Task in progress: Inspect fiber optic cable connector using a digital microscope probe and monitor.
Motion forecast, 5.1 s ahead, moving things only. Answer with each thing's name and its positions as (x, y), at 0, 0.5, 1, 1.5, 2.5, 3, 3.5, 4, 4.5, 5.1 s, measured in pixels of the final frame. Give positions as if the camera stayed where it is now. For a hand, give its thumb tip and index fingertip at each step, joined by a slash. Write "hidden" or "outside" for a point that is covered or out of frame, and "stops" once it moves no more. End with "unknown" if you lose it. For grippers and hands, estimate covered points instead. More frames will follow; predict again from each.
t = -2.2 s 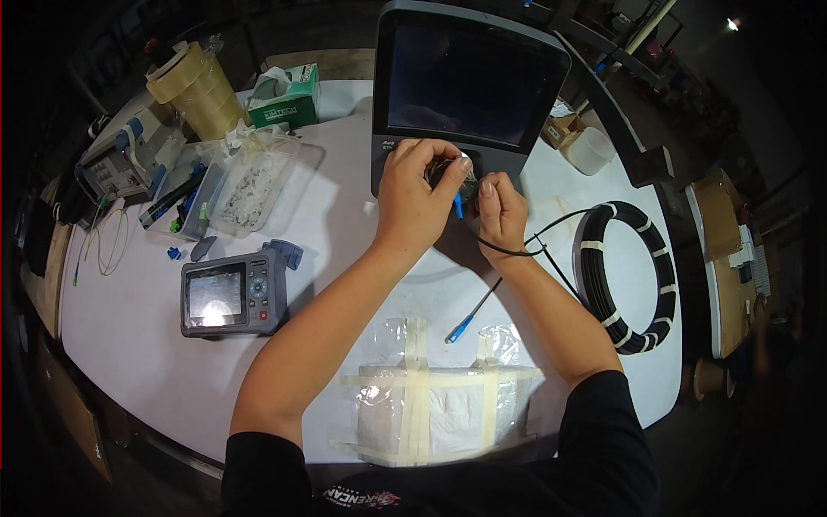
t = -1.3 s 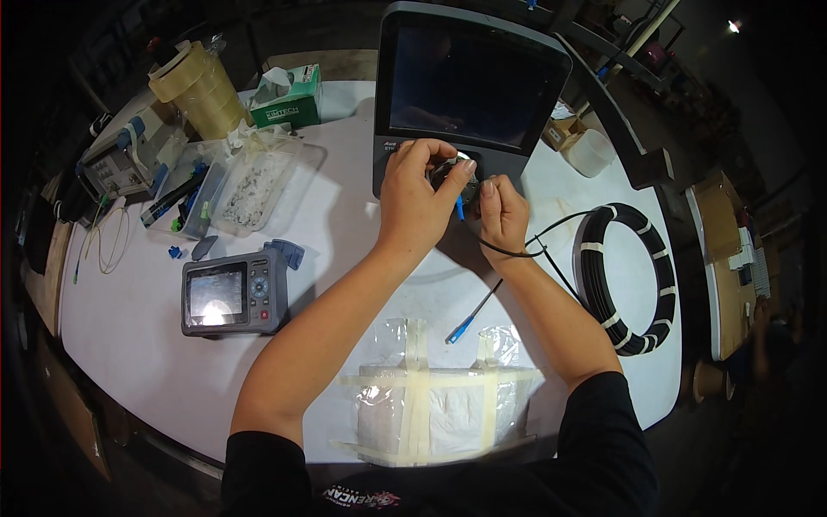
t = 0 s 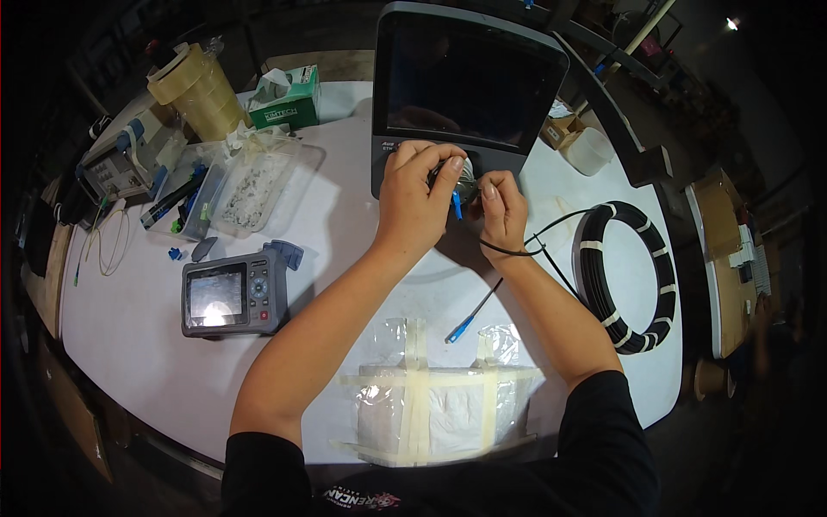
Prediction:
black fiber optic cable with blue connector: (456, 206) (456, 206) (456, 206) (456, 206) (455, 202) (449, 293) (460, 392) (463, 407) (454, 413) (456, 408)
left hand: (458, 164)/(457, 158) (457, 163)/(454, 156) (461, 164)/(456, 161) (461, 162)/(454, 158) (438, 166)/(445, 156) (416, 258)/(415, 241) (396, 264)/(394, 259) (398, 277)/(394, 276) stops
right hand: (486, 180)/(477, 195) (480, 180)/(477, 203) (480, 180)/(476, 203) (481, 179)/(476, 203) (453, 208)/(464, 178) (449, 292)/(440, 272) (450, 396)/(461, 392) (453, 412)/(457, 405) stops

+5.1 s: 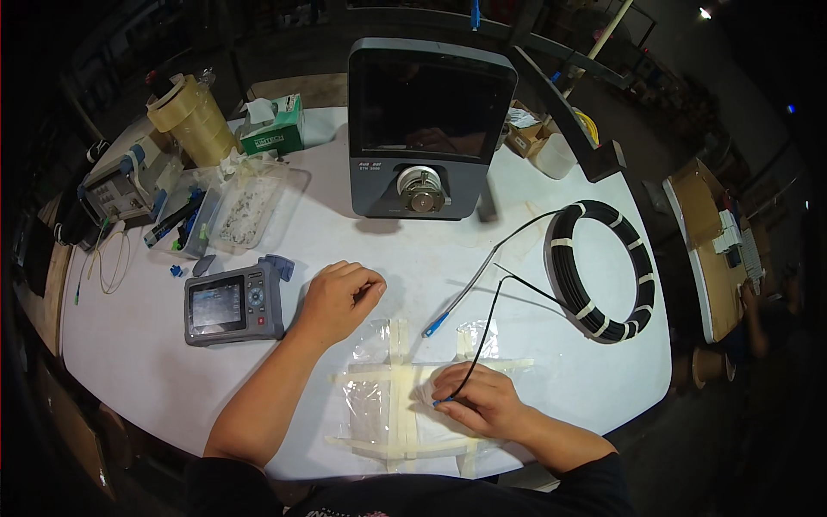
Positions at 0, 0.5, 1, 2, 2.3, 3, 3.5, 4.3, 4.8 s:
black fiber optic cable with blue connector: (441, 401) (441, 400) (442, 397) (447, 400) (449, 396) (451, 394) (435, 384) (409, 349) (406, 365)
left hand: (380, 287)/(377, 287) (381, 287)/(378, 286) (380, 290)/(378, 288) (383, 289)/(380, 289) (386, 284)/(382, 283) (406, 321)/(403, 318) (445, 363)/(441, 355) (424, 352)/(416, 354) (412, 364)/(409, 362)
right hand: (437, 409)/(439, 396) (435, 408)/(436, 397) (434, 404)/(436, 395) (439, 406)/(442, 395) (438, 403)/(442, 390) (446, 399)/(454, 390) (433, 380)/(449, 371) (513, 488)/(514, 490) (503, 478)/(506, 477)

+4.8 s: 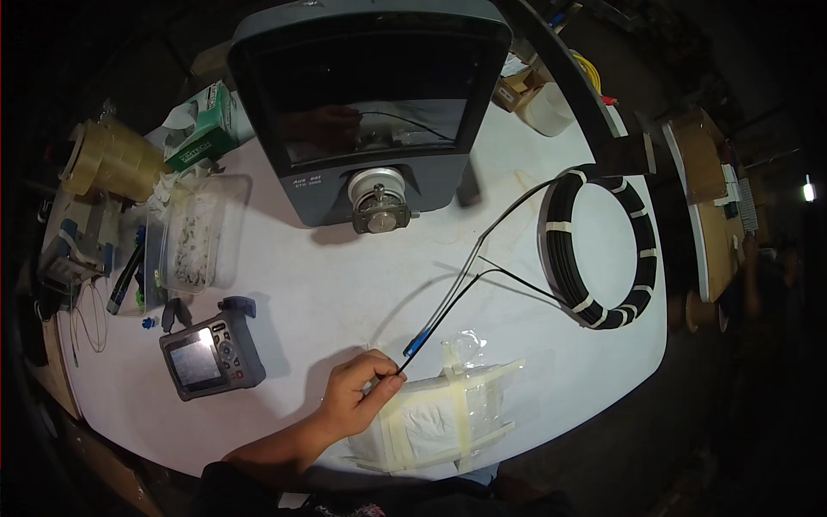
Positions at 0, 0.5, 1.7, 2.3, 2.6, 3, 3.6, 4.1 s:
black fiber optic cable with blue connector: (393, 376) (390, 378) (384, 338) (381, 383) (396, 387) (437, 384) (434, 394) (434, 393)
left hand: (398, 381)/(395, 378) (394, 383)/(393, 380) (383, 345)/(399, 338) (388, 385)/(405, 370) (380, 380)/(407, 362) (369, 361)/(398, 348) (369, 354)/(400, 339) (367, 354)/(399, 341)
right hand: (504, 430)/(507, 428) (500, 394)/(504, 388) (451, 426)/(455, 411) (395, 406)/(396, 386) (388, 399)/(387, 385) (429, 392)/(430, 379) (426, 404)/(424, 397) (425, 402)/(423, 396)

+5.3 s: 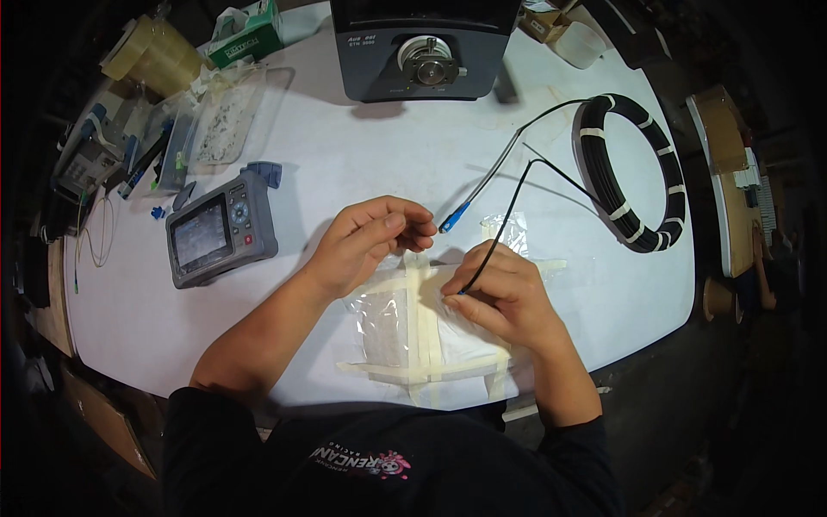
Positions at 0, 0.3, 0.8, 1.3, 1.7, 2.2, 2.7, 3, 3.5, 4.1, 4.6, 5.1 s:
black fiber optic cable with blue connector: (459, 293) (469, 278) (433, 87) stops
left hand: (397, 216)/(426, 218) (403, 214)/(426, 215) (419, 112)/(425, 113) (390, 91)/(406, 93) (404, 98)/(412, 99) (408, 82)/(408, 53) (424, 78)/(421, 48) (428, 83)/(426, 44) stops
right hand: (450, 303)/(454, 291) (461, 285)/(457, 270) (433, 121)/(419, 105) (434, 119)/(417, 104) (432, 114)/(417, 98) (433, 101)/(442, 53) (444, 98)/(457, 61) (441, 98)/(446, 46) (445, 106)/(450, 50) (434, 115)/(442, 56) (435, 119)/(440, 62) (443, 102)/(452, 57)

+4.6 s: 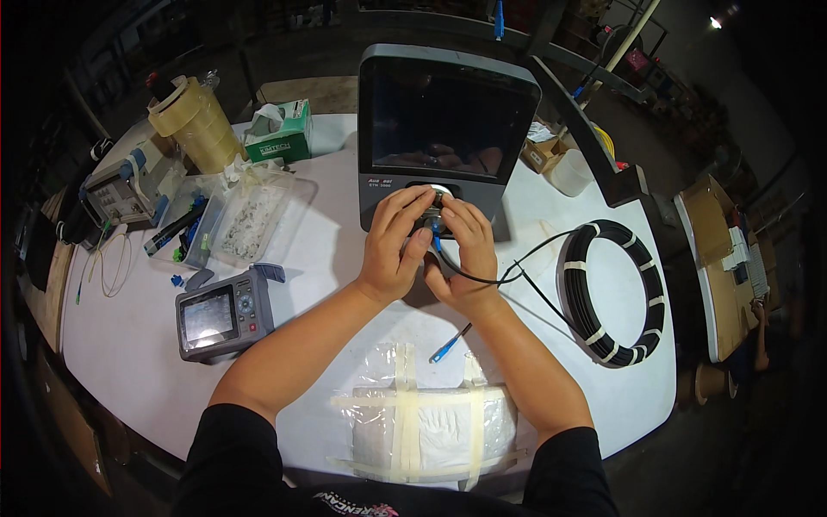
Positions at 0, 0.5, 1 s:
right hand: (435, 257)/(443, 209) (442, 242)/(454, 203) (461, 221)/(458, 215)

